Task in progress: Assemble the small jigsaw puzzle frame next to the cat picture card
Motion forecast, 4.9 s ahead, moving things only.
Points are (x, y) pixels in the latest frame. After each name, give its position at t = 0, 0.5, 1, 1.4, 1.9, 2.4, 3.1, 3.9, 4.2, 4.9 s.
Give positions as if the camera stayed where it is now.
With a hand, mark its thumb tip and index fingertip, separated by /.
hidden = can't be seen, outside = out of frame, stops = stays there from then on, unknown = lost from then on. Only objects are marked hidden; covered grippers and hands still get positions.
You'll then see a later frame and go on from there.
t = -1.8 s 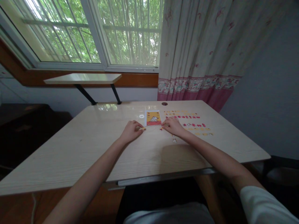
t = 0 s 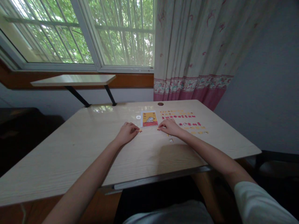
yellow edge puzzle piece: hidden hidden hidden (174, 110) (174, 111) (168, 113) (156, 125) (154, 128) (154, 128) (147, 129)
left hand: (139, 131)/(139, 131) (138, 130)/(139, 131) (139, 130)/(139, 131) (138, 130)/(139, 131) (138, 130)/(139, 131) (140, 128)/(141, 128) (154, 128)/(155, 129) (151, 130)/(151, 132) (144, 125)/(144, 126) (138, 129)/(139, 131)
right hand: (159, 129)/(159, 128) (167, 120)/(166, 120) (179, 110)/(177, 109) (176, 111)/(173, 110) (177, 113)/(174, 112) (169, 114)/(167, 113) (157, 125)/(159, 123) (156, 129)/(153, 126) (156, 130)/(154, 126) (149, 130)/(147, 128)

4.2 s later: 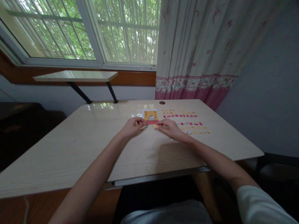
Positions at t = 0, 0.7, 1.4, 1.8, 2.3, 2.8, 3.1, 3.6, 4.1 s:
yellow edge puzzle piece: (156, 126) (148, 127) (145, 128) stops
left hand: (145, 124)/(145, 124) (139, 127)/(140, 129) (140, 128)/(141, 129) (140, 128)/(141, 129) (139, 128)/(140, 130) (142, 128)/(143, 129) (142, 129)/(143, 130) (141, 127)/(142, 128) (138, 126)/(138, 128)
right hand: (157, 129)/(155, 125) (150, 128)/(148, 127) (147, 130)/(146, 128) (148, 130)/(144, 130) (149, 129)/(144, 130) (160, 127)/(159, 127) (160, 128)/(159, 127) (162, 125)/(160, 125) (172, 117)/(170, 118)

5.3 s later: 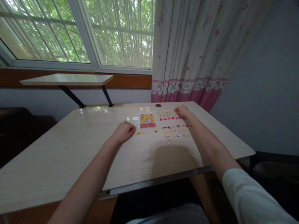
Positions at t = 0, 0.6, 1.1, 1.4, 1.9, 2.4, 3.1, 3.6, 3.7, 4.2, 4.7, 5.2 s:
yellow edge puzzle piece: (175, 111) (174, 112) (151, 127) (149, 129) (147, 130) (146, 132) stops
left hand: (135, 130)/(134, 132) (135, 129)/(135, 131) (144, 132)/(145, 133) (146, 132)/(147, 131) (145, 129)/(145, 131) (140, 132)/(139, 131) (140, 132)/(140, 131) (140, 131)/(139, 131) (139, 130)/(138, 130) (139, 132)/(138, 130) (139, 132)/(137, 130) (139, 132)/(135, 133)
right hand: (177, 112)/(174, 111) (174, 113)/(173, 113) (150, 128)/(151, 127) (148, 130)/(149, 128) (148, 131)/(146, 127) (147, 133)/(146, 131) (146, 132)/(145, 131) (149, 131)/(147, 129) (151, 128)/(150, 128) (148, 133)/(146, 133) (159, 130)/(158, 129) (156, 132)/(156, 131)

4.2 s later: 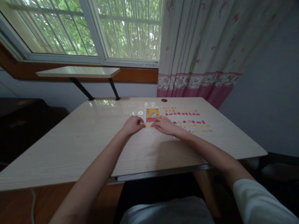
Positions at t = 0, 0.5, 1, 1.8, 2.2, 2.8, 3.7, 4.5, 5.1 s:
yellow puzzle piece: hidden hidden hidden hidden hidden (186, 108) (155, 124) stops
left hand: (145, 126)/(143, 124) (144, 125)/(142, 124) (145, 125)/(141, 126) (144, 125)/(140, 127) (143, 123)/(140, 125) (142, 122)/(141, 124) (153, 126)/(153, 127) (154, 124)/(153, 126) (155, 123)/(153, 125)
right hand: (154, 127)/(151, 127) (164, 124)/(164, 124) (161, 126)/(161, 125) (161, 126)/(161, 125) (185, 107)/(183, 106) (186, 109)/(184, 108) (157, 126)/(155, 123) (157, 127)/(156, 122) (159, 125)/(157, 121)

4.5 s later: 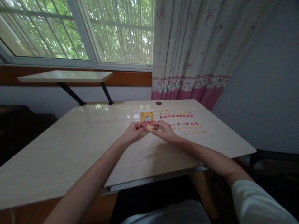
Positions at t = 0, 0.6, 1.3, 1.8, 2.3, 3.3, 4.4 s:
right hand: (151, 131)/(150, 126) (153, 129)/(152, 124) (156, 131)/(156, 129) (153, 126)/(153, 124) stops

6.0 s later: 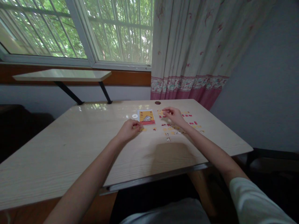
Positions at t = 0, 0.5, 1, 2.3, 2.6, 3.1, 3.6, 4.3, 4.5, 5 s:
yellow puzzle piece: (162, 112) (174, 109) (174, 109) (174, 110) (174, 110) (174, 110) (174, 110) hidden hidden hidden
yellow puzzle piece with dark red dot: (188, 112) (188, 112) (188, 112) (188, 112) (189, 112) (189, 112) (188, 112) (174, 109) (173, 109) (171, 110)
left hand: (141, 127)/(142, 129) (135, 124)/(135, 126) (135, 124)/(136, 125) (135, 124)/(134, 126) stops
right hand: (163, 113)/(162, 111) (175, 109)/(174, 108) (174, 108)/(174, 109) (196, 114)/(193, 114) (193, 114)/(189, 113) (192, 113)/(188, 112) (190, 113)/(186, 113) (174, 110)/(173, 109) (173, 110)/(172, 109) (171, 113)/(171, 113)

